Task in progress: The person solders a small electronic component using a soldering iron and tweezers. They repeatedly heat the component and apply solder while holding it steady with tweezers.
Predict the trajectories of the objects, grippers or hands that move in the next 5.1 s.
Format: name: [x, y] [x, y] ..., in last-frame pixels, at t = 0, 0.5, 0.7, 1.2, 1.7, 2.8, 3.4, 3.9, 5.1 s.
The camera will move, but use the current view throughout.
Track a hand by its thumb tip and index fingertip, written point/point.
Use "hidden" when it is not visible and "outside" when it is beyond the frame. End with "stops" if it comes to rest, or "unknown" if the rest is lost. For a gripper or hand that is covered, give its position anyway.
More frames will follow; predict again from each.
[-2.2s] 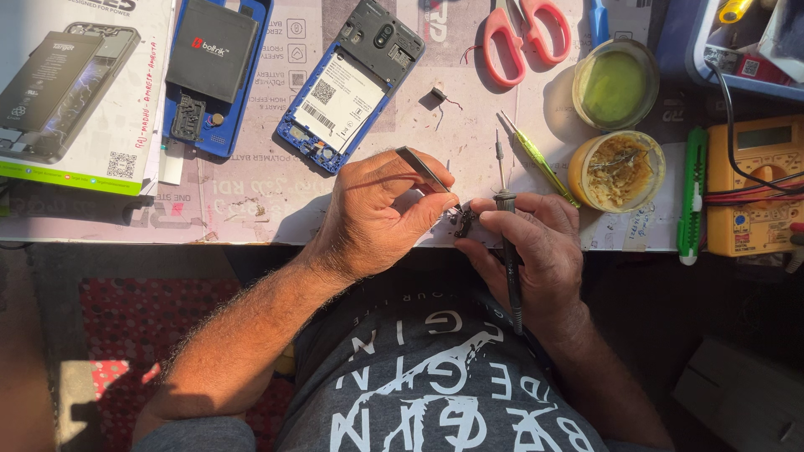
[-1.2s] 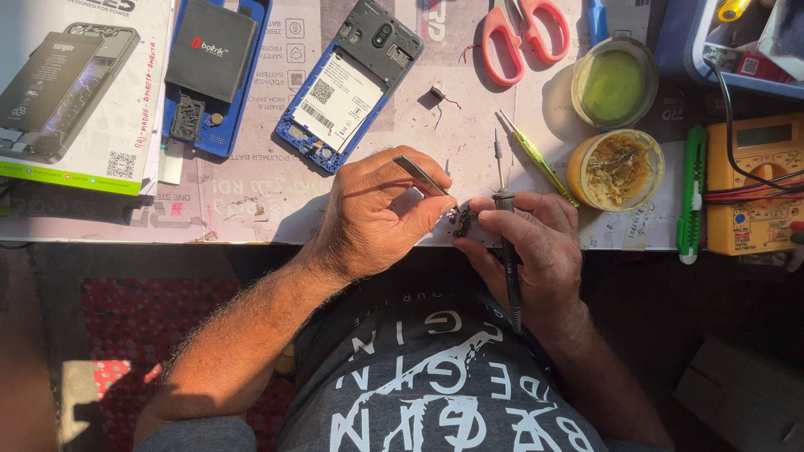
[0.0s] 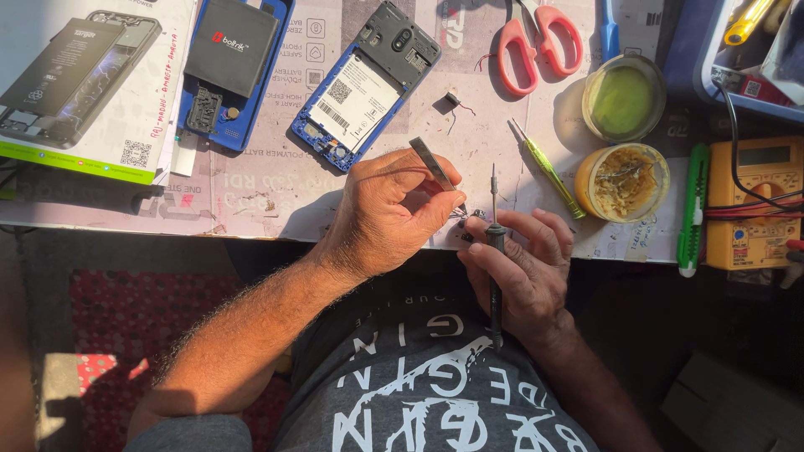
metal tweezers: [436, 169] [432, 167] [432, 167] [434, 163] [435, 159] [432, 184] [434, 184] [437, 187] [440, 190]
black soldering iron: [495, 261] [489, 259] [488, 260] [487, 258] [488, 260] [512, 248] [520, 250] [513, 251] [508, 243]
right hand: [460, 252]/[477, 248] [460, 251]/[469, 244] [459, 251]/[468, 244] [462, 250]/[467, 245] [462, 251]/[467, 246] [461, 248]/[495, 231] [466, 249]/[501, 233] [465, 252]/[497, 233] [468, 243]/[490, 226]

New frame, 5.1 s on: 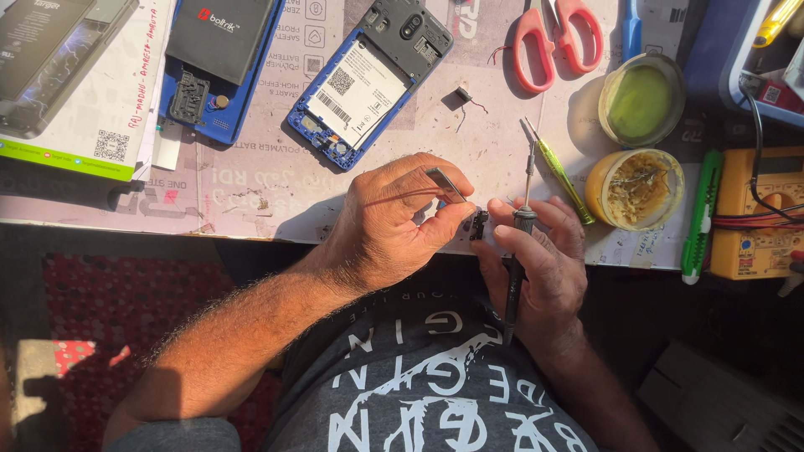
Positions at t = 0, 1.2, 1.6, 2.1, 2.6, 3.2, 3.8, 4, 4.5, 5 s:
metal tweezers: [451, 190] [459, 187] [462, 194] [467, 186] [465, 177] stops

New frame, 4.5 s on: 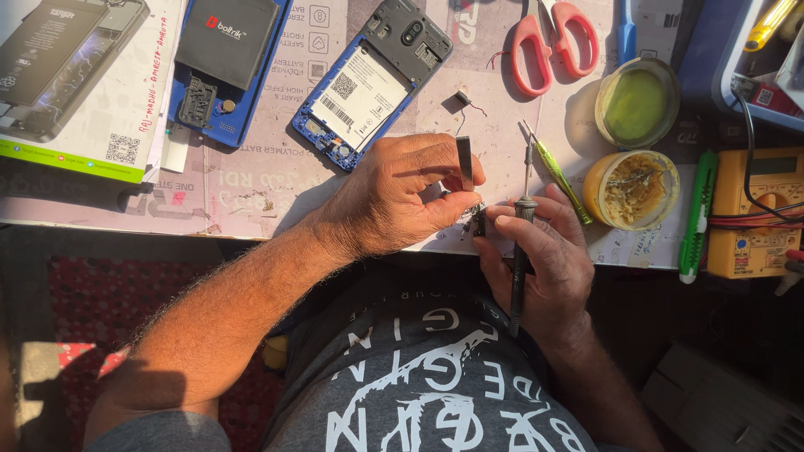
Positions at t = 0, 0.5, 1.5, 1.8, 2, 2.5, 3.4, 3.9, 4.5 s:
black soldering iron: [523, 240] [519, 240] [546, 242] [555, 287] [564, 303] [560, 293] stops
right hand: [477, 239]/[502, 222] [480, 232]/[500, 220] [494, 253]/[528, 226] [538, 293]/[555, 257] [537, 285]/[545, 272] [523, 273]/[531, 255] [518, 268]/[526, 250] stops

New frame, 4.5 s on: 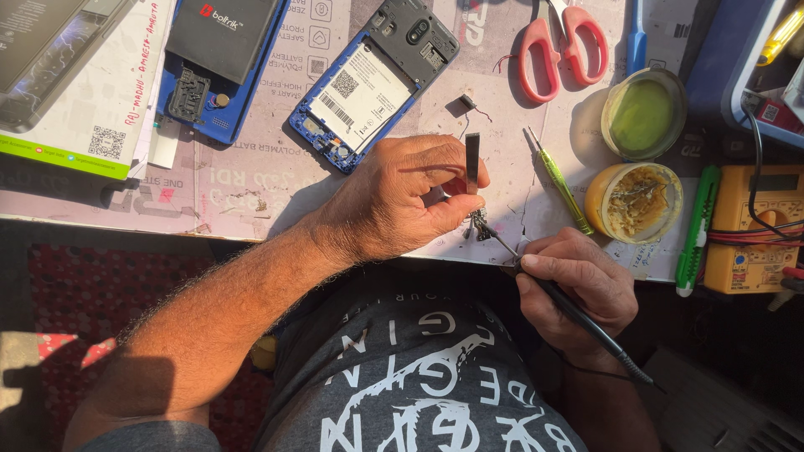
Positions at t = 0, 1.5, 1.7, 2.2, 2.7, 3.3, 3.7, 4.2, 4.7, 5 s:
black soldering iron: [562, 299] [564, 296] [564, 297] [561, 294] [570, 298] [627, 275] [587, 327] [686, 386] [638, 370] [607, 359]
right hand: [522, 273]/[529, 256] [524, 273]/[534, 255] [523, 272]/[533, 255] [522, 270]/[535, 254] [537, 278]/[548, 261] [628, 271]/[615, 263] [559, 305]/[589, 290] [662, 349]/[694, 351] [611, 335]/[648, 336] [582, 323]/[609, 323]

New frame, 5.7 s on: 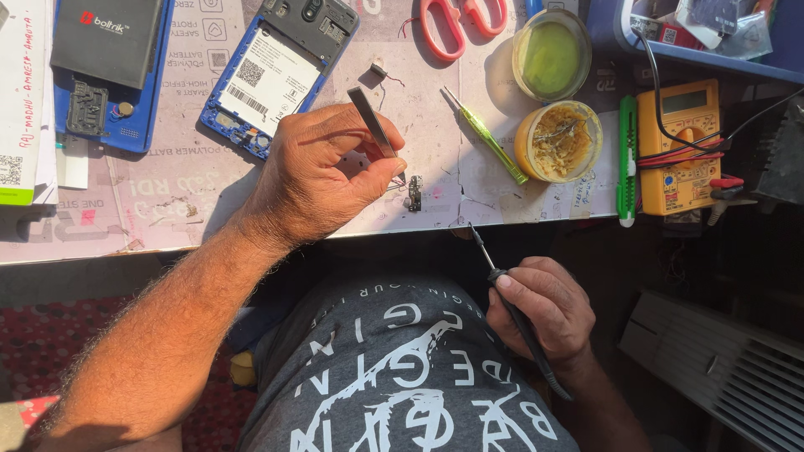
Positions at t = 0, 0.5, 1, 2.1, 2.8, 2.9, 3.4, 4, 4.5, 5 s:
metal tweezers: [374, 128] [376, 128] [377, 130] [386, 137] [388, 127] [385, 126] [391, 124] stops
black soldering iron: [516, 311] [588, 284] [531, 266] [453, 206] [444, 206] [445, 206] [444, 205] [442, 206] [460, 199] [505, 245]
right hand: [490, 286]/[505, 277] [566, 283]/[571, 263] [496, 250]/[513, 235] [407, 207]/[429, 179] [412, 207]/[423, 183] [413, 207]/[423, 184] [418, 208]/[425, 180] [418, 207]/[424, 180] [425, 213]/[443, 180] [479, 242]/[484, 223]

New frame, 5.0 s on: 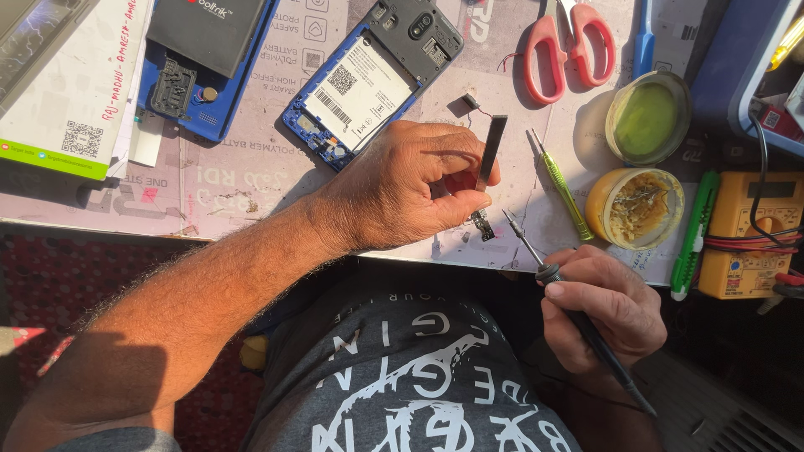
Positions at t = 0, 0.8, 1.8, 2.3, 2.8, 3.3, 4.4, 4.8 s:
metal tweezers: [489, 157] [493, 157] [495, 155] [494, 155] [492, 153] [492, 157] [481, 154] [500, 172]
black soldering iron: [574, 309] [600, 294] [593, 292] [592, 292] [615, 293] [530, 266] [526, 258] [532, 256]
left hand: [484, 199]/[487, 186] [483, 201]/[487, 184] [484, 201]/[488, 183] [484, 200]/[489, 180] [483, 200]/[487, 182] [482, 200]/[485, 187] [480, 199]/[481, 182] [451, 197]/[465, 187]
right hand: [543, 296]/[557, 282] [549, 276]/[550, 261] [539, 273]/[544, 258] [540, 273]/[543, 256] [571, 281]/[579, 263] [481, 245]/[516, 242] [480, 238]/[510, 237] [483, 234]/[518, 236]

